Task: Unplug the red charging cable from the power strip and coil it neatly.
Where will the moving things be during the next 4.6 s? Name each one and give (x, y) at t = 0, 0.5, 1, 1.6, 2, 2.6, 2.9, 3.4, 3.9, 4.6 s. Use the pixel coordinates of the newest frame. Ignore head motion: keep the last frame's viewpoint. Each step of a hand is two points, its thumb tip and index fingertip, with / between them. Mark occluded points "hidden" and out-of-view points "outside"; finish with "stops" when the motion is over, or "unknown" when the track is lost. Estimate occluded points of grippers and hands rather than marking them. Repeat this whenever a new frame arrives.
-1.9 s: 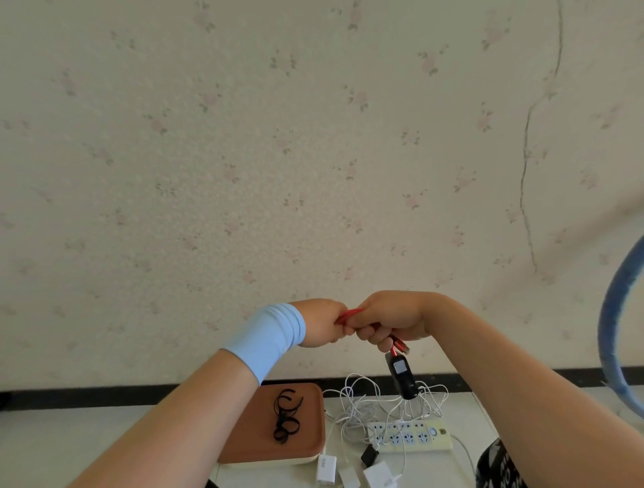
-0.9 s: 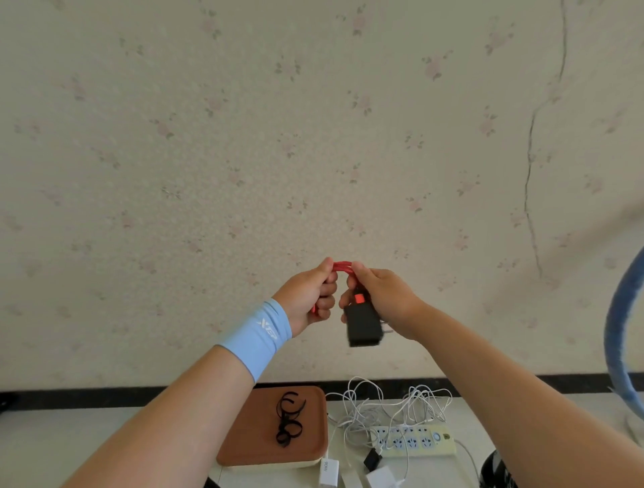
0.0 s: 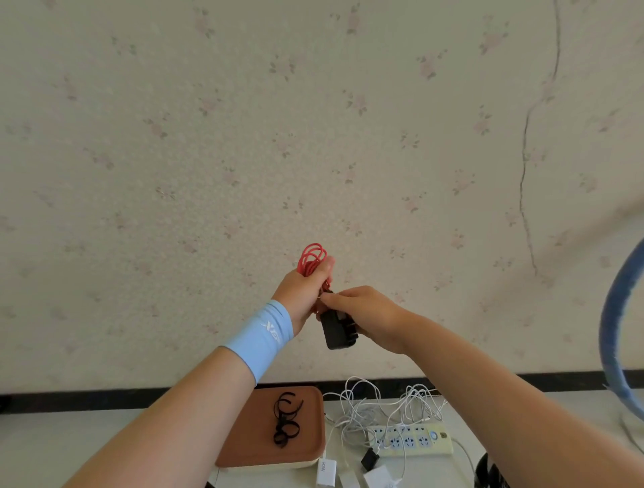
red cable with black charger: (328, 302) (325, 297) (305, 312) (302, 338) (290, 368) (268, 387) (282, 369) (270, 378) (244, 398) (243, 412)
left hand: (333, 258)/(331, 284) (338, 269)/(345, 283) (338, 285)/(336, 286) (344, 326)/(338, 332) (319, 345)/(323, 344) (303, 362)/(296, 359) (300, 346)/(302, 358) (292, 356)/(289, 359) (256, 380)/(254, 392) (256, 389)/(261, 398)
right hand: (318, 294)/(318, 313) (324, 285)/(323, 304) (359, 260)/(349, 274) (326, 275)/(331, 294) (301, 299)/(307, 303) (276, 325)/(295, 341) (279, 317)/(288, 335) (277, 331)/(291, 344) (285, 415)/(279, 420) (275, 404)/(272, 412)

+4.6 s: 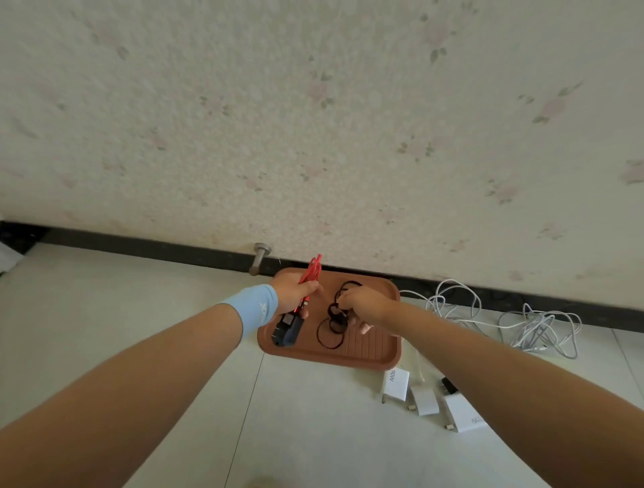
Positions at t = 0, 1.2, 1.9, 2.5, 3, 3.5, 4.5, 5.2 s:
red cable with black charger: (297, 307) (388, 264) (618, 251) outside (643, 211) outside outside (621, 255)
black cable tie: (340, 314) (431, 197) outside outside outside outside outside (643, 231)
left hand: (317, 281)/(321, 292) (417, 219)/(431, 230) outside outside outside outside outside outside/(618, 246)
right hand: (342, 304)/(336, 312) (418, 210)/(410, 218) outside outside outside outside outside outside

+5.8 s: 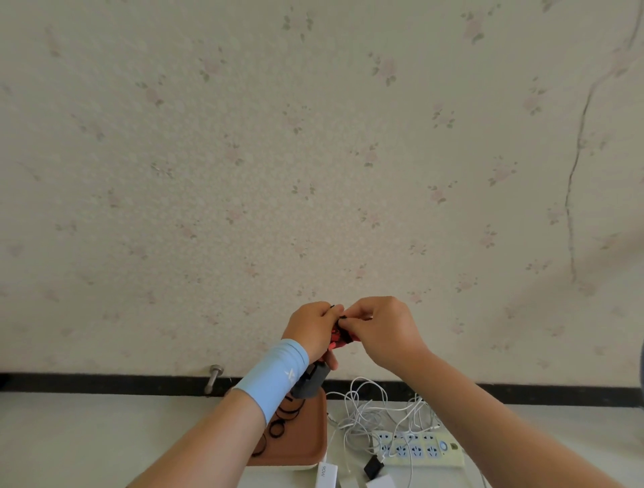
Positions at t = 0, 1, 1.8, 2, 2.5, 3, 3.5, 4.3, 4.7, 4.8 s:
red cable with black charger: (328, 348) (330, 342) (341, 343) (328, 331) (344, 336) (346, 338) (343, 332) (335, 324) (318, 350) (311, 359)
black cable tie: (342, 328) (344, 332) (347, 330) (335, 313) (350, 322) (353, 327) (351, 319) (331, 310) (306, 339) (299, 349)
left hand: (339, 305)/(337, 330) (346, 305)/(334, 331) (348, 319)/(343, 329) (333, 304)/(338, 312) (347, 311)/(350, 323) (354, 320)/(351, 325) (343, 308)/(341, 305) (330, 303)/(338, 310) (302, 328)/(284, 299) (294, 343)/(289, 307)
right hand: (343, 320)/(341, 323) (346, 344)/(351, 341) (353, 341)/(355, 324) (354, 303)/(354, 292) (357, 307)/(358, 290) (363, 322)/(357, 325) (359, 313)/(352, 313) (320, 330)/(324, 330) (313, 365)/(315, 362) (308, 371)/(308, 366)

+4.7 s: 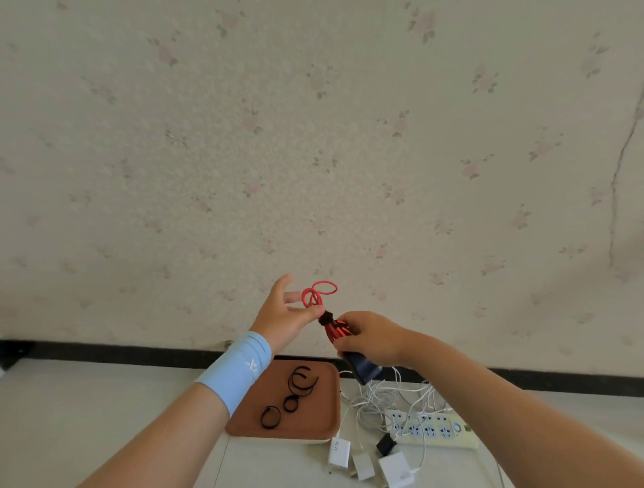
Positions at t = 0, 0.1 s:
black cable tie: (326, 318) (318, 328)
left hand: (323, 307)/(303, 277) (314, 321)/(308, 285)

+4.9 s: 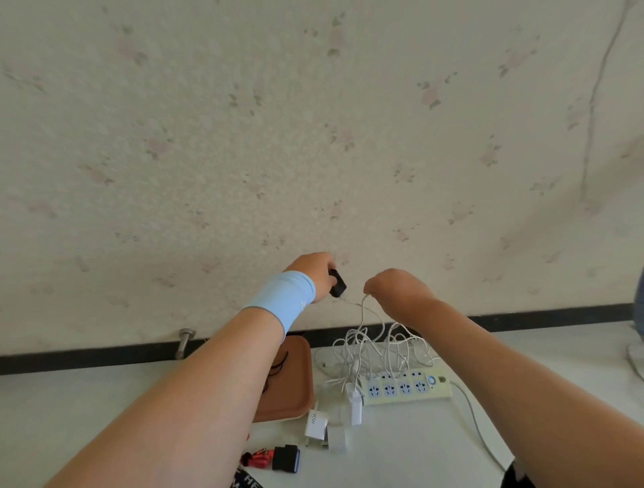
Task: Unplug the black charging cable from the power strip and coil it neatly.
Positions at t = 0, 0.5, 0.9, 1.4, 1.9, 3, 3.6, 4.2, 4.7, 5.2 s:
black charger with white cable: (336, 283) (363, 295) (372, 301) (375, 346) (317, 357) (337, 397) (366, 474) outside (348, 434) (346, 422)
left hand: (330, 275)/(333, 266) (349, 292)/(361, 295) (359, 299)/(357, 296) (336, 262)/(346, 263) (340, 247)/(349, 248) (342, 243)/(350, 229) (311, 266)/(317, 287) (224, 195)/(260, 188) (318, 252)/(337, 263) (252, 154)/(262, 145)
right hand: (381, 289)/(363, 286) (359, 273)/(351, 275) (362, 287)/(359, 268) (388, 342)/(373, 339) (364, 356)/(337, 357) (350, 204)/(338, 214) (346, 174)/(339, 184) (322, 265)/(316, 285) (340, 177)/(322, 196) (312, 264)/(306, 280)

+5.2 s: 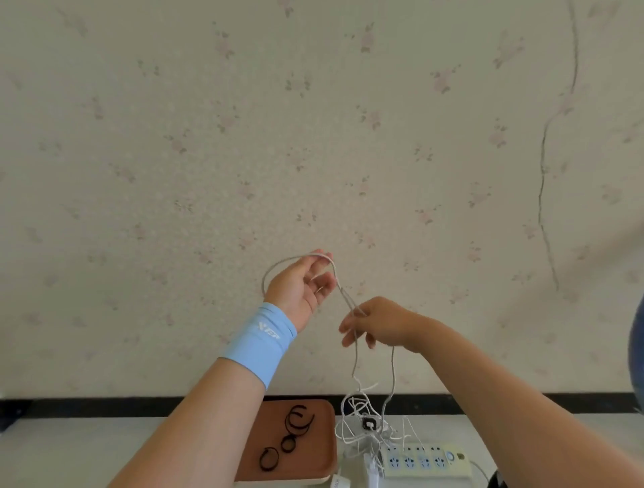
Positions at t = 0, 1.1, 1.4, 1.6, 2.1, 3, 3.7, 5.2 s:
black charger with white cable: (369, 425) (370, 407) (367, 368) (373, 390) (397, 449) (408, 462) (383, 398) (336, 338)
left hand: (319, 257)/(325, 254) (320, 251)/(331, 252) (338, 303)/(354, 302) (363, 334)/(358, 320) (384, 333)/(358, 313) (360, 291)/(364, 295) (313, 270)/(325, 281) (361, 303)/(373, 311)
right hand: (348, 323)/(344, 333) (350, 329)/(352, 340) (376, 270)/(368, 283) (383, 261)/(374, 280) (384, 259)/(372, 267) (389, 279)/(372, 318) (353, 308)/(355, 327) (361, 288)/(356, 308)

